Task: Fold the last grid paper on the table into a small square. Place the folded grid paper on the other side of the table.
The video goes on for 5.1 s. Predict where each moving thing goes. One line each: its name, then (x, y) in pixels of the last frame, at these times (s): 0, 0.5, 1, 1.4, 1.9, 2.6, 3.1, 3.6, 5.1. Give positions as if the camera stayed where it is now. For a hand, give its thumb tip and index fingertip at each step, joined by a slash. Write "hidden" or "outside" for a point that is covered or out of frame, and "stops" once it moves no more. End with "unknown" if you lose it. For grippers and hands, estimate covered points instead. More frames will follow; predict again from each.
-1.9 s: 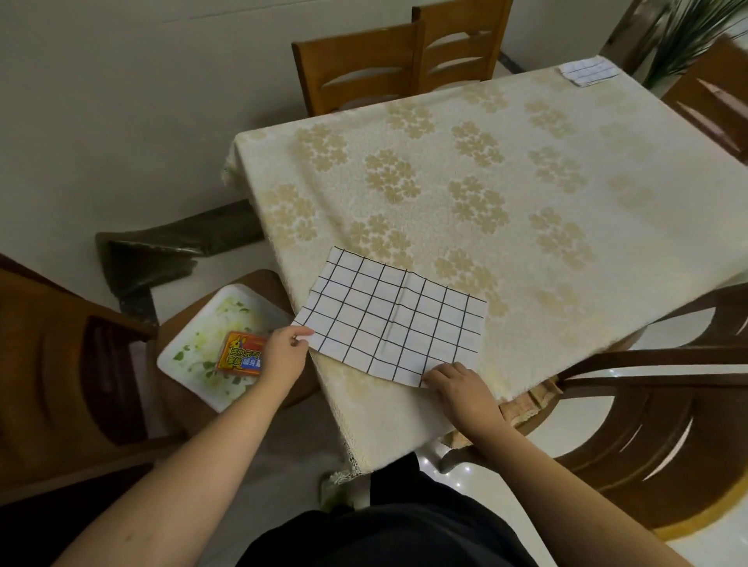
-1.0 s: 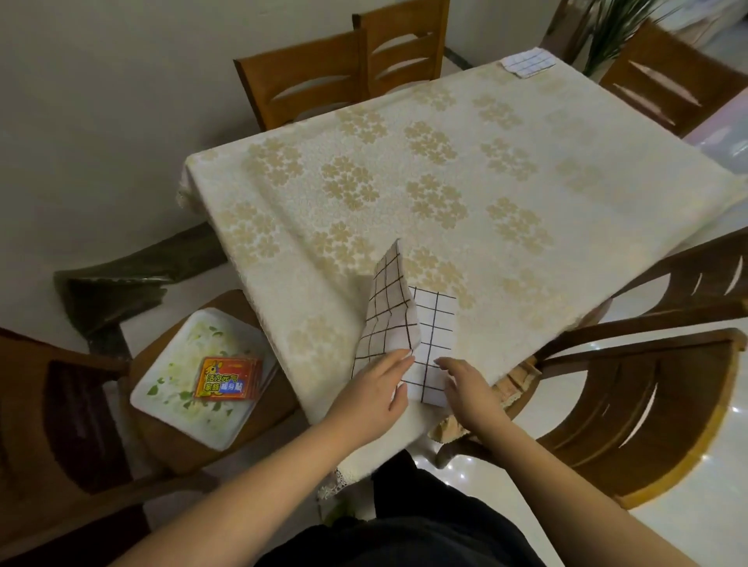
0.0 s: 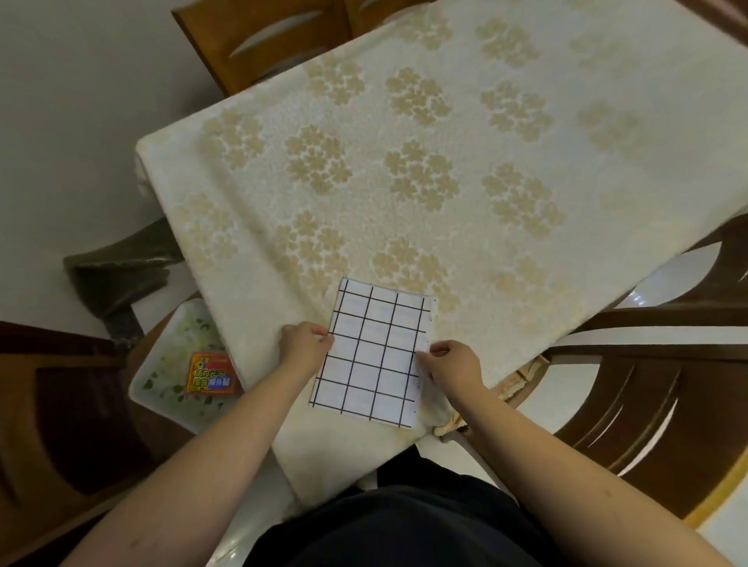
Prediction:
white grid-patterned sheet: (373, 352) (381, 349) (369, 334) (367, 351) (360, 339) (356, 350) (345, 443) outside outside
left hand: (330, 338)/(325, 336) (339, 338)/(332, 326) (318, 333)/(322, 326) (306, 327)/(318, 326) (314, 323)/(308, 309) (303, 353)/(309, 353) (291, 425)/(292, 426) (418, 529)/(415, 522) outside
right hand: (418, 352)/(429, 354) (423, 344)/(433, 356) (418, 333)/(417, 341) (422, 303)/(407, 302) (397, 311)/(398, 321) (387, 327)/(389, 332) (400, 426)/(399, 438) outside outside

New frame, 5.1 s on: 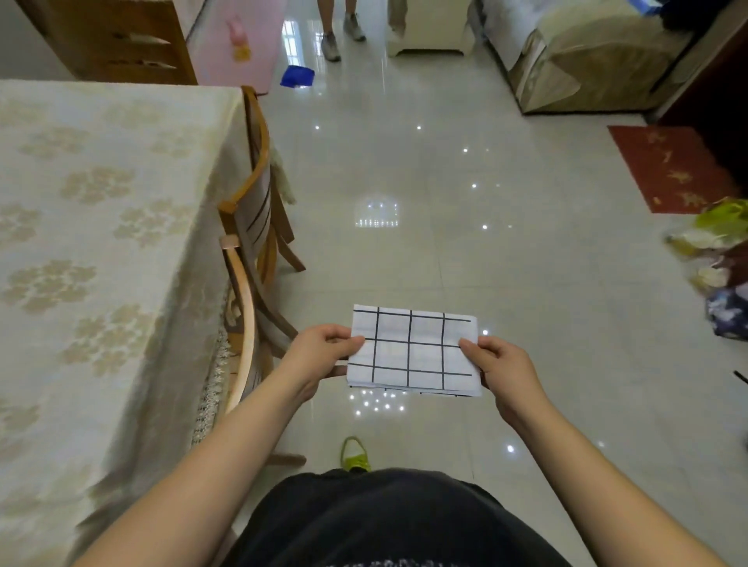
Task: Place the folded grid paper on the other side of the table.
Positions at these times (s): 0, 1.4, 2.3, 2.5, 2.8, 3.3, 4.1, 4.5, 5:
white grid-patterned sheet: (413, 351) (413, 150) (355, 63) (352, 38) (338, 22) (287, 13) outside outside outside
left hand: (364, 339)/(357, 338) (376, 145)/(380, 152) (325, 62)/(329, 69) (324, 39)/(328, 45) (311, 24)/(315, 25) (261, 17)/(264, 25) outside outside outside
right hand: (460, 338)/(467, 359) (443, 139)/(441, 144) (379, 50)/(377, 59) (373, 25)/(373, 34) (358, 8)/(357, 16) outside/(302, 5) outside outside outside

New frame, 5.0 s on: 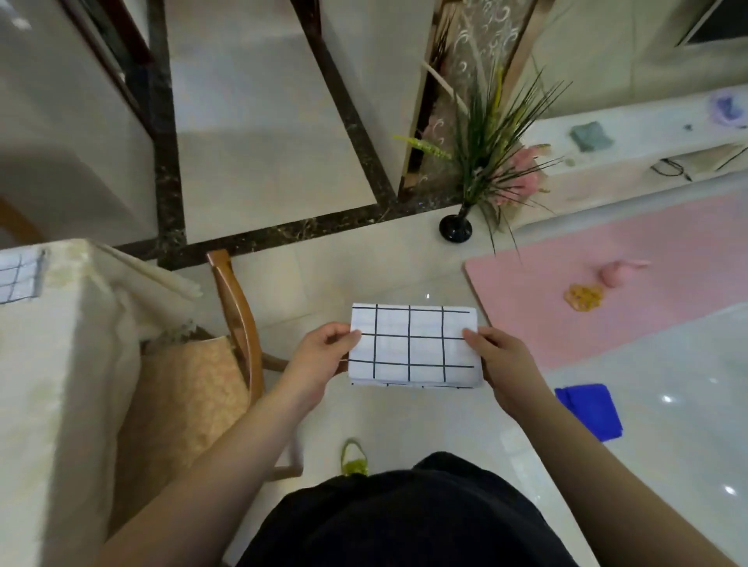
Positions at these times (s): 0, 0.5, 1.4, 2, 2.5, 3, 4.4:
white grid-patterned sheet: (414, 345) (387, 230) (265, 140) (179, 127) (98, 109) (29, 144) outside
left hand: (358, 335)/(360, 338) (342, 230)/(344, 231) (218, 148)/(226, 154) (139, 145)/(145, 149) (68, 132)/(72, 137) (22, 176)/(20, 178) (22, 279)/(26, 279)
right hand: (464, 333)/(461, 344) (424, 212)/(421, 220) (288, 115)/(288, 119) (196, 102)/(194, 105) (100, 80)/(101, 89) (10, 116)/(16, 126) outside

